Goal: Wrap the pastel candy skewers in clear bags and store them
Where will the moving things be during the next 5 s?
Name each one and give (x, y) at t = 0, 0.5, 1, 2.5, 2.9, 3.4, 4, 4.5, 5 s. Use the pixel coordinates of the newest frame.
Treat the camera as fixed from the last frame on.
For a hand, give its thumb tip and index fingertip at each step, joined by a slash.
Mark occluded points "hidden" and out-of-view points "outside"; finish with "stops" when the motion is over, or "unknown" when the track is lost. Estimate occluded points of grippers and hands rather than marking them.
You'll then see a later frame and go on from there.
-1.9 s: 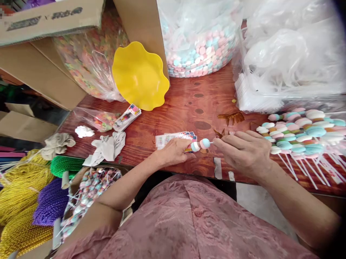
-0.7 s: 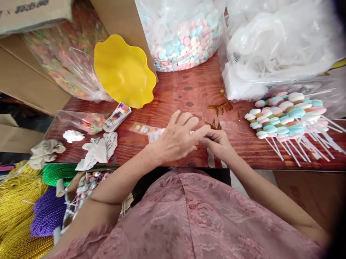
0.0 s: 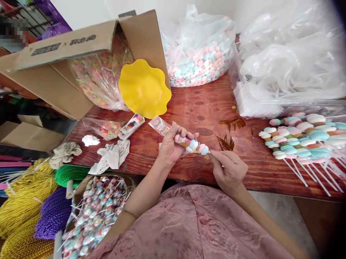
pastel candy skewer: (192, 145) (182, 148) (175, 148) (164, 141) (163, 139) (162, 141) (164, 139) (172, 136) (190, 139)
clear printed candy bag: (169, 132) (168, 133) (159, 135) (155, 132) (155, 133) (154, 138) (162, 137) (170, 133) (190, 136)
left hand: (175, 119)/(179, 136) (176, 129)/(174, 139) (172, 133)/(172, 140) (163, 132)/(167, 142) (164, 127)/(169, 140) (165, 131)/(169, 142) (183, 150)/(184, 155) (185, 145)/(186, 151) (189, 160)/(187, 169)
right hand: (211, 158)/(206, 156) (196, 160)/(197, 166) (194, 159)/(189, 159) (177, 156)/(179, 161) (190, 156)/(190, 161) (192, 156)/(195, 163) (180, 156)/(187, 169) (189, 157)/(187, 161) (196, 153)/(187, 150)

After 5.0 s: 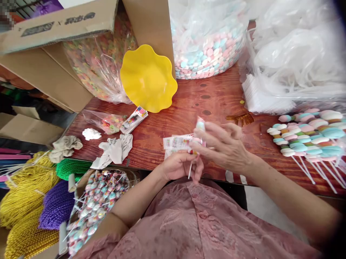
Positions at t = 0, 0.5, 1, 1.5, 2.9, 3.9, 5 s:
pastel candy skewer: (198, 135) (195, 153) (197, 148) (212, 163) (205, 137) (214, 134) (219, 136)
clear printed candy bag: (199, 132) (196, 153) (197, 147) (213, 162) (206, 136) (216, 131) (221, 134)
gold twist tie: hidden hidden hidden hidden (240, 147) (214, 148) (203, 146)
left hand: (198, 156)/(195, 166) (191, 164)/(192, 167) (194, 154)/(190, 160) (201, 165)/(202, 169) (200, 150)/(196, 154) (208, 146)/(207, 153) (205, 147)/(201, 156)
right hand: (204, 149)/(194, 146) (199, 159)/(200, 163) (201, 148)/(196, 145) (209, 164)/(211, 167) (243, 146)/(239, 149) (218, 147)/(213, 145) (205, 152)/(208, 153)

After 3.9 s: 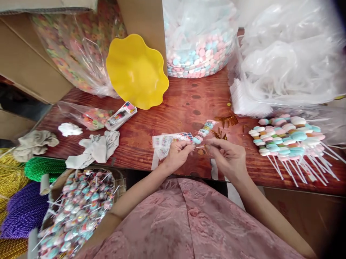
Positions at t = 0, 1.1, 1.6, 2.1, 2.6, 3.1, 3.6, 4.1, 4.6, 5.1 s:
pastel candy skewer: (203, 133) (207, 136) (228, 202) (220, 211) (192, 147) (150, 151) (75, 225) hidden hidden hidden
clear printed candy bag: (204, 131) (209, 133) (232, 206) (222, 213) (192, 147) (148, 150) (75, 225) hidden hidden hidden
gold twist tie: (202, 147) (191, 145) (199, 171) (193, 182) hidden hidden hidden hidden hidden hidden
left hand: (196, 145)/(195, 152) (194, 146)/(189, 155) (199, 181)/(195, 180) (192, 187)/(186, 183) (206, 153)/(207, 148) (172, 161)/(178, 145) (81, 231)/(81, 234) (183, 155)/(183, 155) (185, 148)/(186, 148) (186, 147)/(186, 145)
right hand: (206, 146)/(201, 145) (193, 151)/(196, 151) (207, 182)/(200, 181) (200, 185)/(198, 186) (203, 138)/(197, 141) (168, 151)/(168, 158) (169, 166)/(166, 164) (213, 160)/(208, 158) unknown

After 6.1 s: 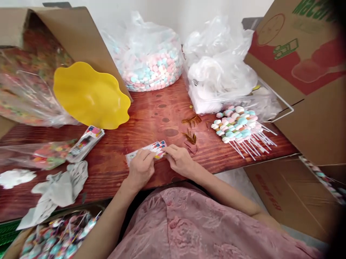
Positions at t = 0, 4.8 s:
right hand: (167, 155)/(161, 152) (216, 149)/(213, 148)

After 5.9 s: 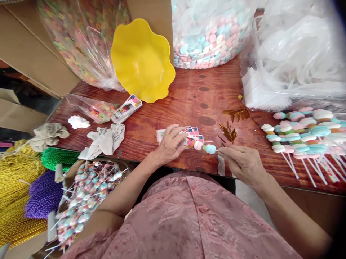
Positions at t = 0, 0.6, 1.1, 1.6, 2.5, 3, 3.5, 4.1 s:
pastel candy skewer: (202, 145) (197, 146) (194, 146) (190, 149) (193, 127) (194, 122) (187, 129) (186, 130)
clear printed candy bag: (176, 140) (178, 144) (178, 144) (179, 148) (169, 97) (167, 111) (165, 110) (168, 115)
left hand: (189, 146)/(189, 139) (193, 155)/(193, 143) (193, 149)/(188, 146) (195, 155)/(194, 146) (173, 110)/(179, 88) (168, 91)/(177, 109) (179, 103)/(176, 117) (178, 108)/(181, 122)

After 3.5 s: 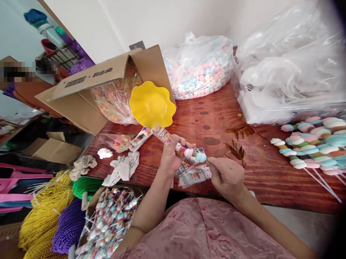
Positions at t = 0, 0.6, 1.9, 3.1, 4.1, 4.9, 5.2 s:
pastel candy skewer: (188, 153) (188, 154) (177, 153) (174, 146) (202, 169) (212, 173) (208, 165)
clear printed candy bag: (168, 140) (171, 143) (170, 146) (172, 143) (202, 167) (213, 171) (209, 165)
left hand: (177, 134)/(178, 143) (177, 137)/(183, 146) (173, 141)/(174, 147) (189, 147)/(185, 158) (197, 176)/(196, 180) (200, 178)/(198, 185) (194, 173)/(192, 182)
right hand: (210, 163)/(204, 163) (213, 167)/(203, 162) (191, 165)/(195, 170) (191, 166)/(192, 174) (197, 166)/(197, 158) (211, 173)/(211, 174) (259, 135)/(261, 138)

